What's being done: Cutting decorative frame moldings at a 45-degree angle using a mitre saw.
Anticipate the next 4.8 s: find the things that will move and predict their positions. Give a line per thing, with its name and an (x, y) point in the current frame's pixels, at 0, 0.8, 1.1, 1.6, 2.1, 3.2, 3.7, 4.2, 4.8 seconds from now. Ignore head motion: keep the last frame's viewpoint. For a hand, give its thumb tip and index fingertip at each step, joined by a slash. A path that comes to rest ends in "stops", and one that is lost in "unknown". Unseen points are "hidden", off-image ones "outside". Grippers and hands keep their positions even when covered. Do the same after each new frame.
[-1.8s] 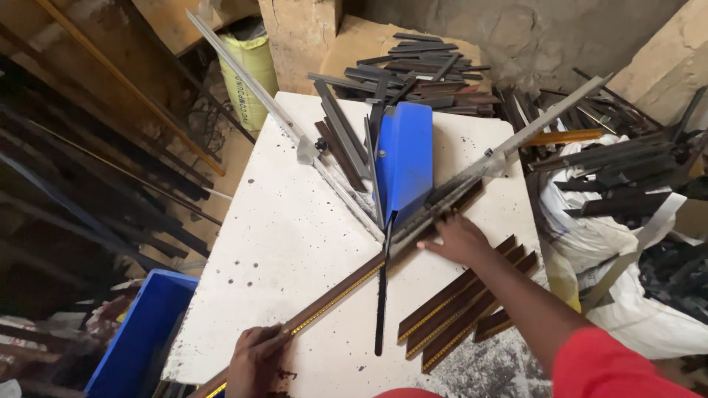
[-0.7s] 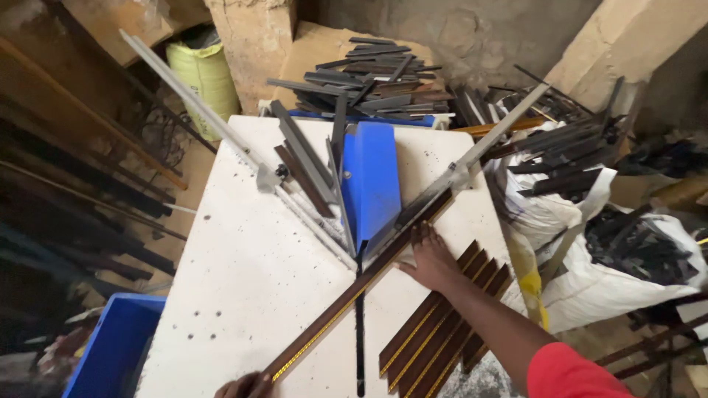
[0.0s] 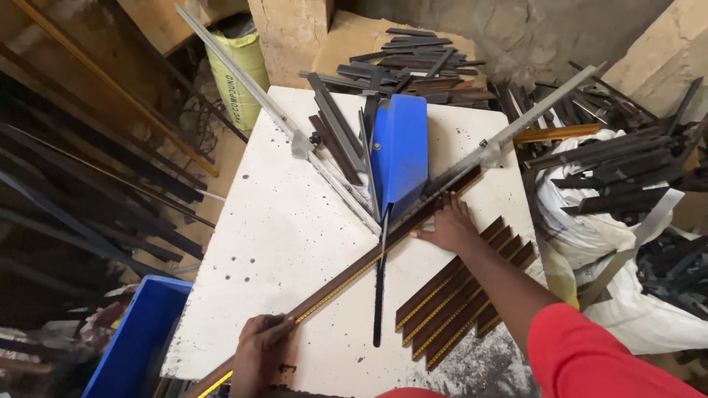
long brown molding strip with gold trim: (326, 293) (365, 275) (362, 265) (337, 279) (329, 294) (344, 272) (339, 279) (339, 283) (359, 164)
short brown molding with gold trim: hidden hidden hidden hidden hidden hidden hidden (434, 242) (439, 273)
left hand: (288, 335)/(292, 319) (365, 298)/(367, 289) (310, 330)/(304, 323) (291, 336)/(295, 319) (291, 334)/(293, 322) (304, 335)/(307, 318) (298, 324)/(306, 310) (298, 328)/(304, 311) (355, 193)/(350, 194)
right hand: (413, 236)/(439, 206) (399, 280)/(416, 250) (427, 233)/(445, 208) (419, 233)/(445, 206) (416, 246)/(433, 212) (423, 228)/(442, 201) (417, 230)/(443, 206) (424, 252)/(436, 233) (458, 274)/(459, 258)

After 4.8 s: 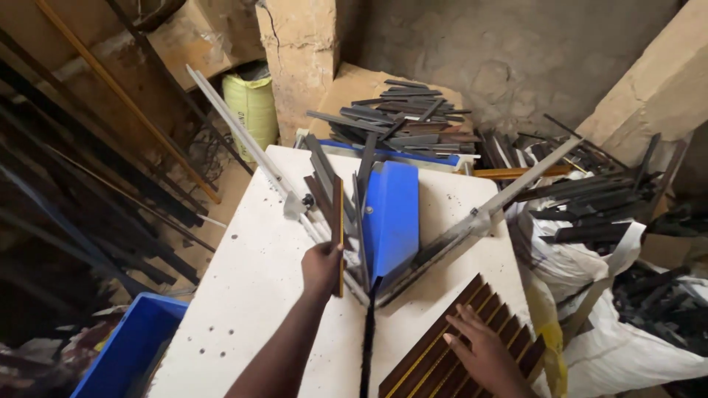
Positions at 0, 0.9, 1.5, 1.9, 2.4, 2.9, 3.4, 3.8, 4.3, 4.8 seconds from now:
long brown molding strip with gold trim: (337, 237) (335, 218) stops
short brown molding with gold trim: (449, 352) (449, 352) (449, 352) (449, 352) (449, 352) (449, 352) (449, 352) (449, 352) (449, 352) (403, 303)
short brown molding with gold trim: (439, 344) (439, 344) (439, 344) (439, 344) (428, 340) (346, 310) (339, 268) (337, 255) (329, 250) (258, 345)
short brown molding with gold trim: (429, 334) (334, 312) (335, 271) (332, 256) (287, 274) (207, 328) stops
left hand: (342, 247)/(338, 246) (351, 335)/(334, 307) (338, 285)/(334, 251) (349, 276)/(329, 233) (342, 285)/(316, 246) (335, 342)/(319, 312) (332, 268)/(331, 245) (349, 277)/(328, 232) (351, 277)/(328, 230) (291, 354)/(281, 328)
right hand: (449, 336)/(450, 317) (403, 337)/(399, 323) (503, 374)/(497, 358) (510, 361)/(507, 346) (481, 296)/(466, 280) (412, 326)/(409, 316) (503, 360)/(501, 351) (515, 356)/(510, 342) (487, 310)/(474, 290) (472, 315)/(466, 301)

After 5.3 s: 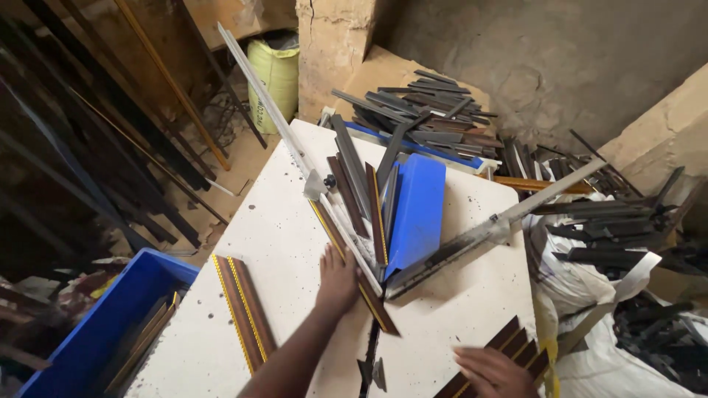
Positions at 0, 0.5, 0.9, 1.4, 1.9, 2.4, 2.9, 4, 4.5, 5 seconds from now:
short brown molding with gold trim: (507, 349) (507, 349) (507, 349) (507, 349) (507, 349) (507, 349) (507, 349) (460, 348) (580, 315) outside
short brown molding with gold trim: (480, 356) (480, 356) (480, 356) (461, 382) (361, 296) (354, 256) (347, 255) (348, 257) (352, 259) (354, 254)
short brown molding with gold trim: (354, 269) (358, 247) (349, 233) (286, 335) (259, 324) stops
left hand: (359, 270)/(346, 248) (359, 273)/(345, 222) (355, 259)/(343, 212) (306, 344)/(299, 307) (360, 302)/(349, 275) (352, 276)/(344, 235) (355, 270)/(341, 227) (354, 278)/(341, 232) (356, 276)/(344, 231) (356, 269)/(345, 223)
right hand: (469, 373)/(460, 359) (521, 379)/(516, 367) (508, 346)/(504, 328) (508, 339)/(507, 329) (437, 341)/(433, 327) (532, 393)/(522, 375) (528, 372)/(522, 358) (530, 357)/(512, 337) (647, 391)/(643, 367) outside

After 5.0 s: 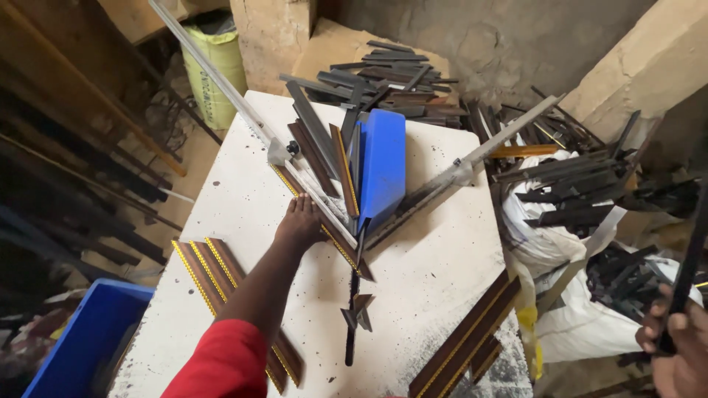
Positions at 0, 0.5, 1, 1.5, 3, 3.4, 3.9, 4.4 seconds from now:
short brown molding with gold trim: (475, 341) (475, 341) (475, 341) (475, 341) (475, 341) (475, 341) (475, 341) (456, 359)
short brown molding with gold trim: (460, 333) (460, 333) (460, 333) (460, 333) (334, 274) (313, 250) (315, 235) (307, 221)
short brown molding with gold trim: (688, 265) (540, 252) (332, 277) (314, 240) (219, 288) stops
short brown molding with gold trim: (322, 221) (311, 227) (208, 302) stops
left hand: (331, 240)/(313, 198) (331, 248)/(306, 205) (317, 310)/(298, 282) (317, 247)/(315, 224) (311, 312)/(299, 285) (323, 254)/(310, 235) (327, 258)/(308, 214) (321, 246)/(303, 203)
right hand: (685, 316)/(666, 300) (566, 310)/(568, 288) (399, 306)/(403, 283) (495, 332)/(493, 318) (406, 291)/(406, 282) (479, 307)/(476, 297) (525, 321)/(522, 309) (533, 315)/(503, 290)

